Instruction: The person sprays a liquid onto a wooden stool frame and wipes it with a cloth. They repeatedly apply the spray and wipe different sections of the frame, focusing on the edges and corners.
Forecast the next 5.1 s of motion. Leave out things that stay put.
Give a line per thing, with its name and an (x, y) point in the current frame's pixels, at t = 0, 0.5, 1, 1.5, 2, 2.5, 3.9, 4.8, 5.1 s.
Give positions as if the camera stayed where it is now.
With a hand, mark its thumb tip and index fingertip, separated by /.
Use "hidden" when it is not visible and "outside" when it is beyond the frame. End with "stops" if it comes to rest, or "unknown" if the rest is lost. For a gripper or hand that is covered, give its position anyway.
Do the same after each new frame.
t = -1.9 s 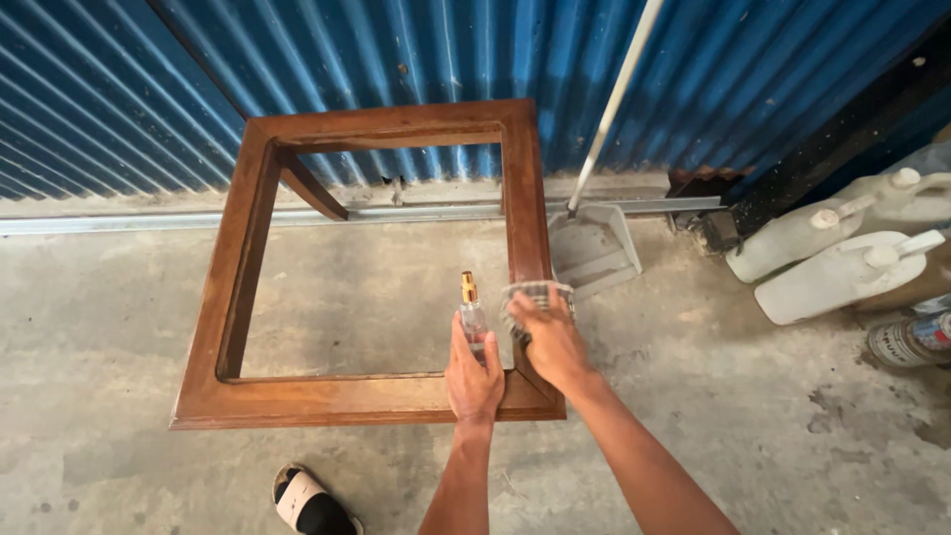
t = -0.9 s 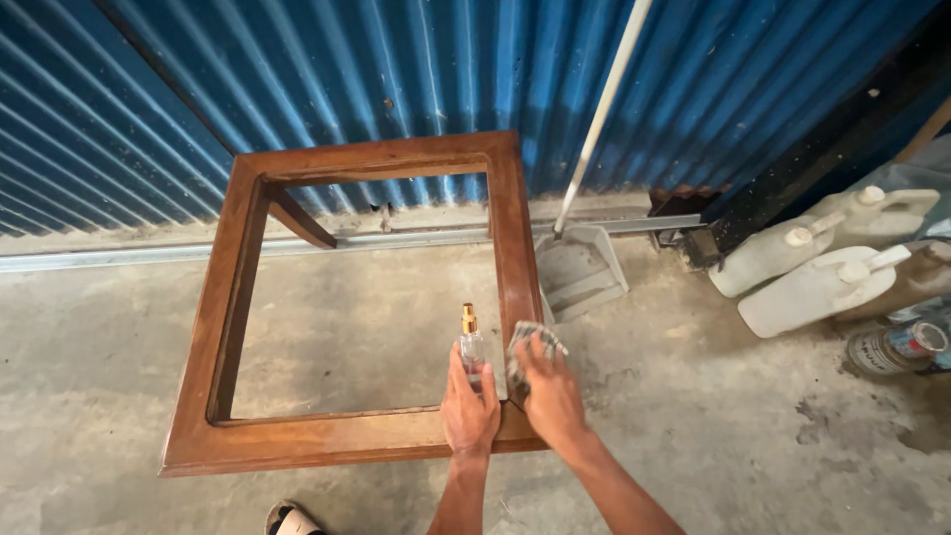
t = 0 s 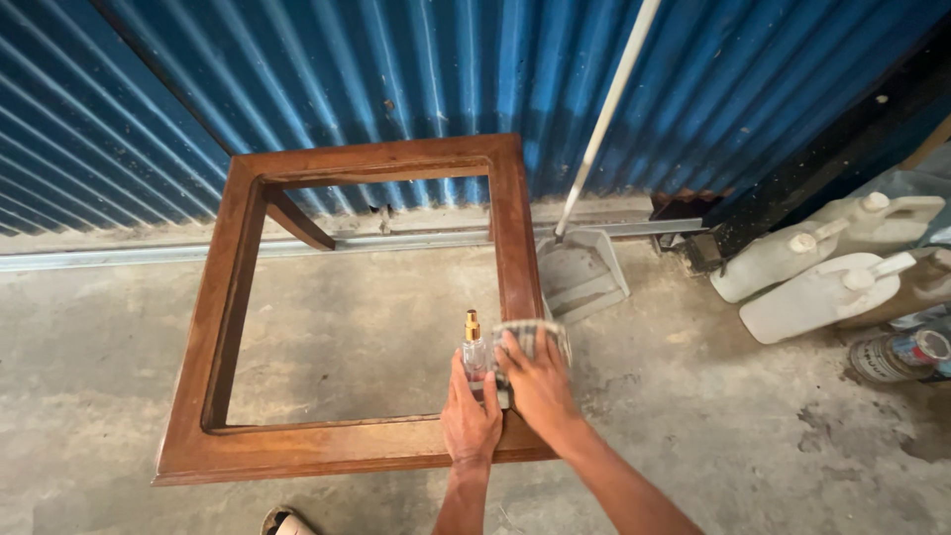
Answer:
small clear spray bottle with gold nozzle: (474, 352) (478, 353) (476, 354) (476, 353) (477, 352) (475, 341) (491, 385) (516, 411) (511, 420)
checkered cloth: (530, 346) (536, 336) (527, 289) (526, 309) (530, 292) (543, 375) (563, 382) (568, 380) (574, 370)
left hand: (491, 373)/(458, 348) (493, 375)/(461, 350) (491, 377)/(460, 352) (493, 377)/(461, 352) (493, 377)/(461, 352) (490, 363)/(457, 337) (505, 403)/(480, 341) (527, 425)/(518, 362) (521, 430)/(512, 375)
right hand: (521, 376)/(501, 348) (541, 374)/(521, 331) (532, 322)/(518, 282) (524, 339)/(492, 315) (542, 323)/(533, 281) (568, 412)/(530, 373) (574, 384)/(566, 362) (580, 383)/(574, 365) (590, 371)/(584, 352)

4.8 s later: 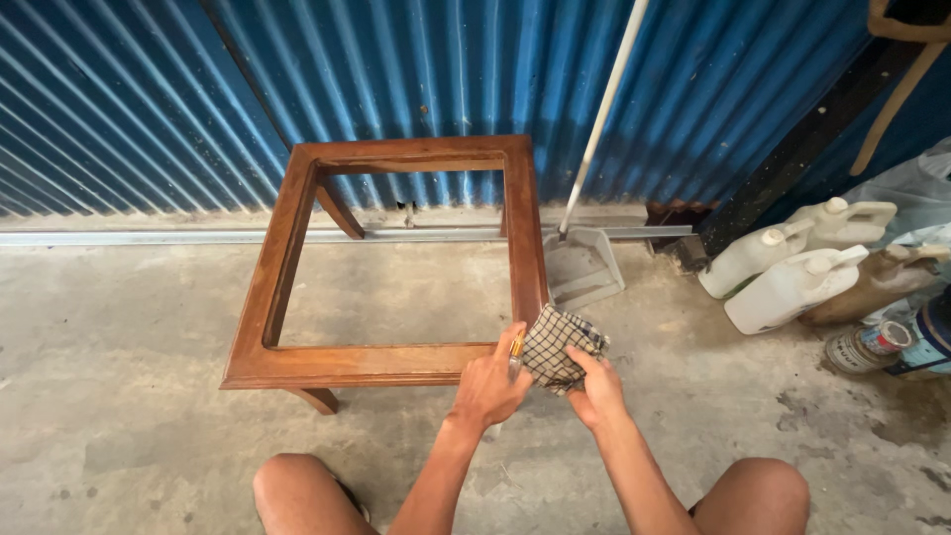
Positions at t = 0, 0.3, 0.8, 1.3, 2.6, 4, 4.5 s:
checkered cloth: (560, 348) (566, 339) (562, 342) (562, 344) (581, 359) (573, 368) (584, 370)
left hand: (523, 373)/(517, 321) (518, 377)/(512, 331) (526, 368)/(518, 322) (525, 364)/(517, 319) (518, 381)/(510, 349) (463, 366)/(450, 346) (458, 361)/(444, 333)
right hand: (570, 350)/(565, 336) (579, 340)/(575, 325) (573, 342)/(570, 326) (571, 344)/(566, 329) (590, 360)/(589, 345) (581, 367)/(580, 353) (591, 373)/(589, 355)

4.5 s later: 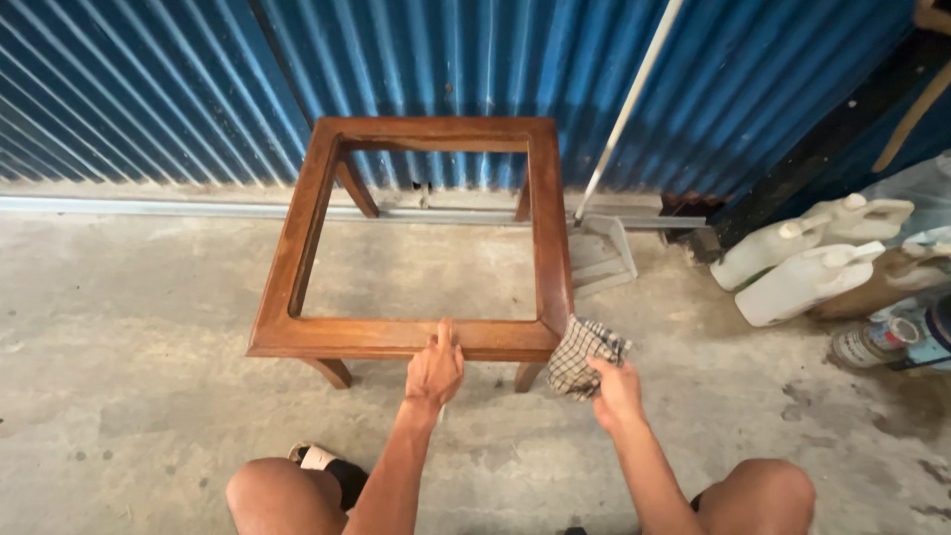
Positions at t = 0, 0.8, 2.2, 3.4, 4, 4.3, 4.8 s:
small clear spray bottle with gold nozzle: hidden (444, 337) (438, 337) (437, 341) (420, 341) stops
checkered cloth: (584, 358) (576, 339) (566, 362) (546, 359) (526, 361) (496, 352) (492, 349)
left hand: (460, 346)/(447, 318) (461, 361)/(436, 326) (457, 365)/(434, 329) (446, 369)/(432, 330) (429, 371)/(414, 333) stops
right hand: (591, 361)/(590, 344) (563, 365)/(559, 329) (564, 395)/(547, 356) (543, 384)/(525, 350) (519, 392)/(505, 353) (489, 379)/(475, 342) (481, 374)/(472, 337)

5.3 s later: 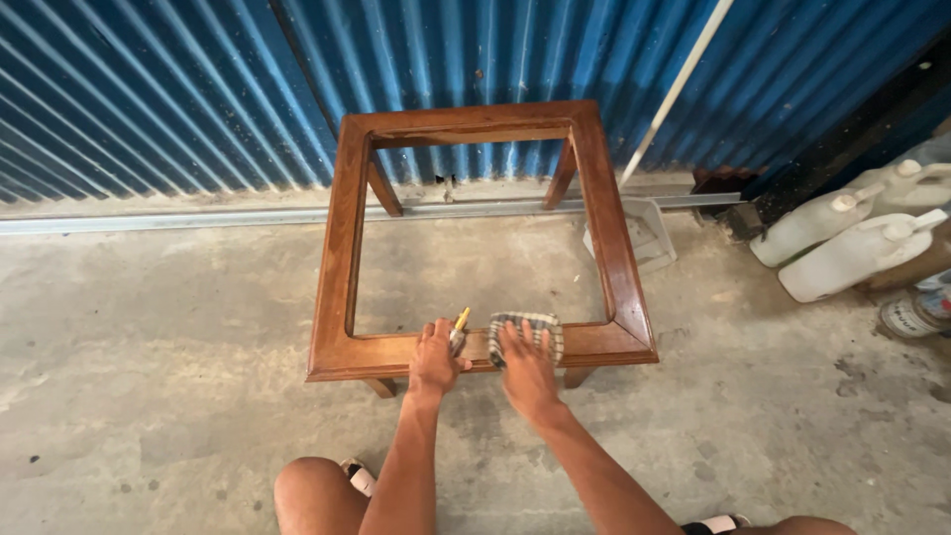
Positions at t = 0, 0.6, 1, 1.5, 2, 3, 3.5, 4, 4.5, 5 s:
small clear spray bottle with gold nozzle: (458, 333) (457, 336) (453, 335) (451, 335) (451, 334) (449, 337) (453, 335) (451, 335) (447, 334) (439, 314)
checkered cloth: (526, 337) (508, 339) (523, 347) (522, 356) (509, 358) (508, 351) (521, 356) (525, 356) (520, 344) (536, 338)
left hand: (468, 365)/(452, 327) (460, 364)/(448, 334) (451, 360)/(448, 332) (453, 362)/(446, 331) (455, 361)/(446, 328) (452, 363)/(445, 331) (457, 361)/(447, 329) (456, 363)/(447, 330) (454, 361)/(444, 328) (454, 328)/(433, 298)
right hand: (518, 367)/(500, 330) (499, 368)/(484, 336) (517, 379)/(503, 346) (522, 382)/(500, 354) (516, 387)/(487, 360) (502, 375)/(485, 343) (511, 380)/(492, 353) (524, 380)/(503, 352) (519, 371)/(497, 341) (534, 362)/(515, 332)

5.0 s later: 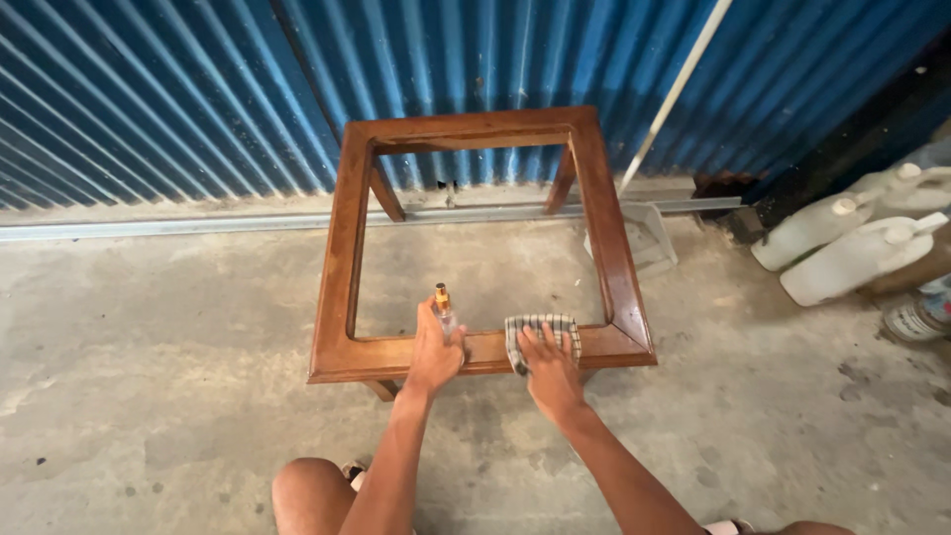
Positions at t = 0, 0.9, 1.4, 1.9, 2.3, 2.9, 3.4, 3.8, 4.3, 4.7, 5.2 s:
small clear spray bottle with gold nozzle: (444, 315) (469, 332) (477, 340) stops
checkered cloth: (541, 340) (534, 347) (553, 349) (541, 363) (542, 359) (548, 361) (569, 361) (597, 354) (591, 358) (563, 402) (555, 403)
left hand: (459, 330)/(438, 299) (493, 351)/(468, 326) (446, 352)/(449, 329) (450, 336)/(449, 338) (445, 338)/(445, 341) (441, 338)/(439, 341) stops
right hand: (539, 364)/(519, 334) (540, 379)/(514, 349) (562, 378)/(532, 350) (545, 393)/(520, 363) (540, 384)/(520, 354) (547, 390)/(525, 357) (563, 392)/(546, 352) (585, 386)/(576, 344) (574, 397)/(569, 351) (557, 421)/(543, 397) (546, 424)/(536, 397)

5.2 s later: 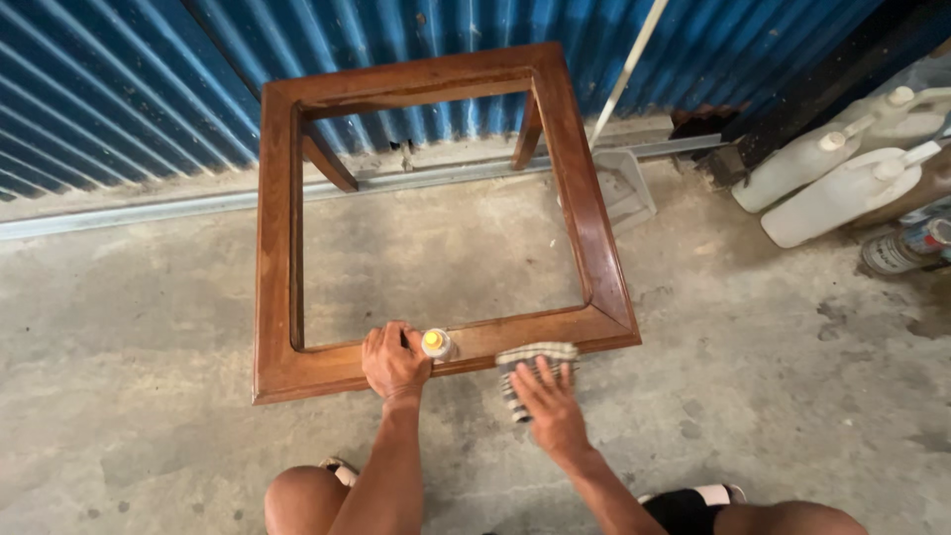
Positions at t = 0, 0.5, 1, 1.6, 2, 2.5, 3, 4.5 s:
checkered cloth: (535, 374) (536, 359) (501, 327) (510, 323) (509, 327) (533, 322) (532, 335) (573, 330)
right hand: (528, 395)/(514, 371) (528, 380)/(511, 354) (502, 353)/(475, 325) (501, 351)/(482, 323) (510, 353)/(485, 327) (531, 352)/(510, 315) (534, 367)/(508, 333) (559, 363)/(551, 324)

